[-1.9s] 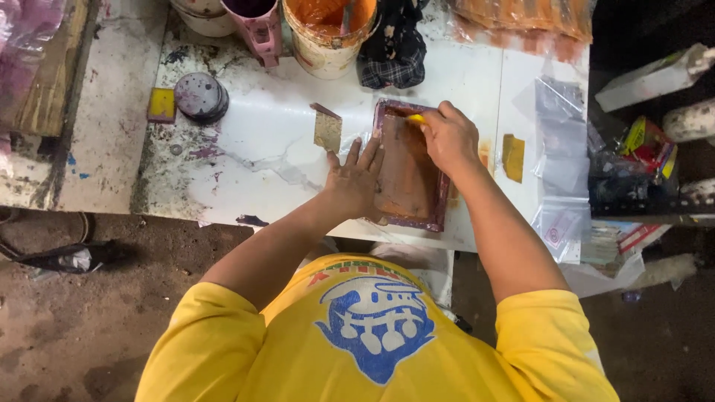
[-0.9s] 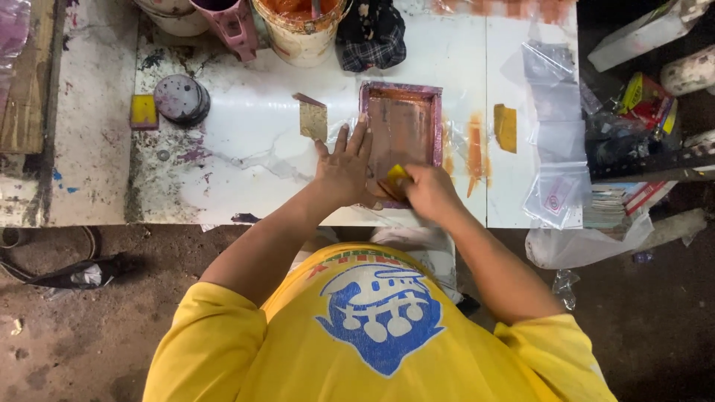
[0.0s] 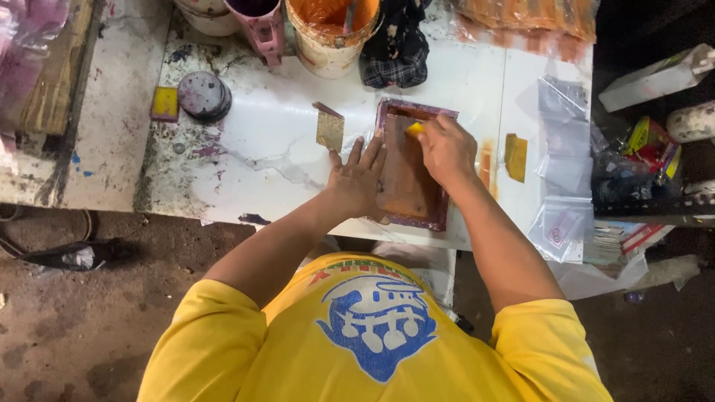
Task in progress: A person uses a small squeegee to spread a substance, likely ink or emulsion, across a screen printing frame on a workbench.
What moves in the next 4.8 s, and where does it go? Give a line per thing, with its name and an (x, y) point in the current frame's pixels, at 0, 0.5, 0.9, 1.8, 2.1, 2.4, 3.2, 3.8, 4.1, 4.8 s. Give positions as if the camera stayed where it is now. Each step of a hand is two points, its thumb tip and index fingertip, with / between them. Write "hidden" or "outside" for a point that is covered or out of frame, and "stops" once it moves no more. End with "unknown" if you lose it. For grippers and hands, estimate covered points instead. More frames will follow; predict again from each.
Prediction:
small yellow squeegee: (416, 131) (410, 114) (400, 197) (423, 139) (423, 130) (409, 115) (394, 115) (394, 120) (393, 127) (387, 212)
right hand: (419, 137)/(425, 134) (416, 118)/(421, 119) (409, 202)/(419, 203) (424, 143)/(431, 141) (418, 143)/(427, 141) (413, 125)/(418, 120) (407, 121)/(410, 129) (395, 126)/(408, 131) (395, 134)/(408, 138) (392, 217)/(402, 224)

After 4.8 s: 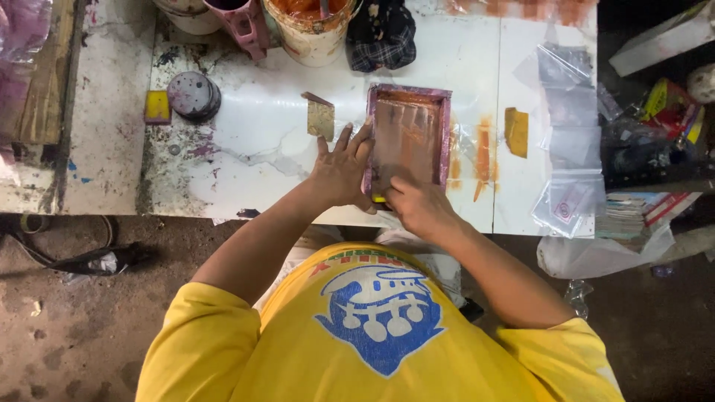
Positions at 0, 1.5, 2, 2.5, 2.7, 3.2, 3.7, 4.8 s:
small yellow squeegee: (381, 199) (399, 196) (324, 211) stops
purple-edged screen printing frame: (407, 147) (407, 147) (407, 147) (402, 149) (402, 148) (361, 139) (324, 151) (313, 138)
left hand: (374, 213)/(371, 145) (380, 208)/(370, 144) (367, 174)/(350, 132) (370, 151)/(356, 148) (370, 152)/(356, 151) (323, 143)/(311, 142) (287, 160)/(277, 162) (277, 152)/(268, 152)
right hand: (386, 203)/(397, 209) (411, 206)/(416, 204) (492, 182)/(499, 172) (493, 171)/(492, 158) (493, 169)/(490, 159) (493, 166)/(494, 156) (499, 171)/(504, 158) (486, 172)/(492, 164)

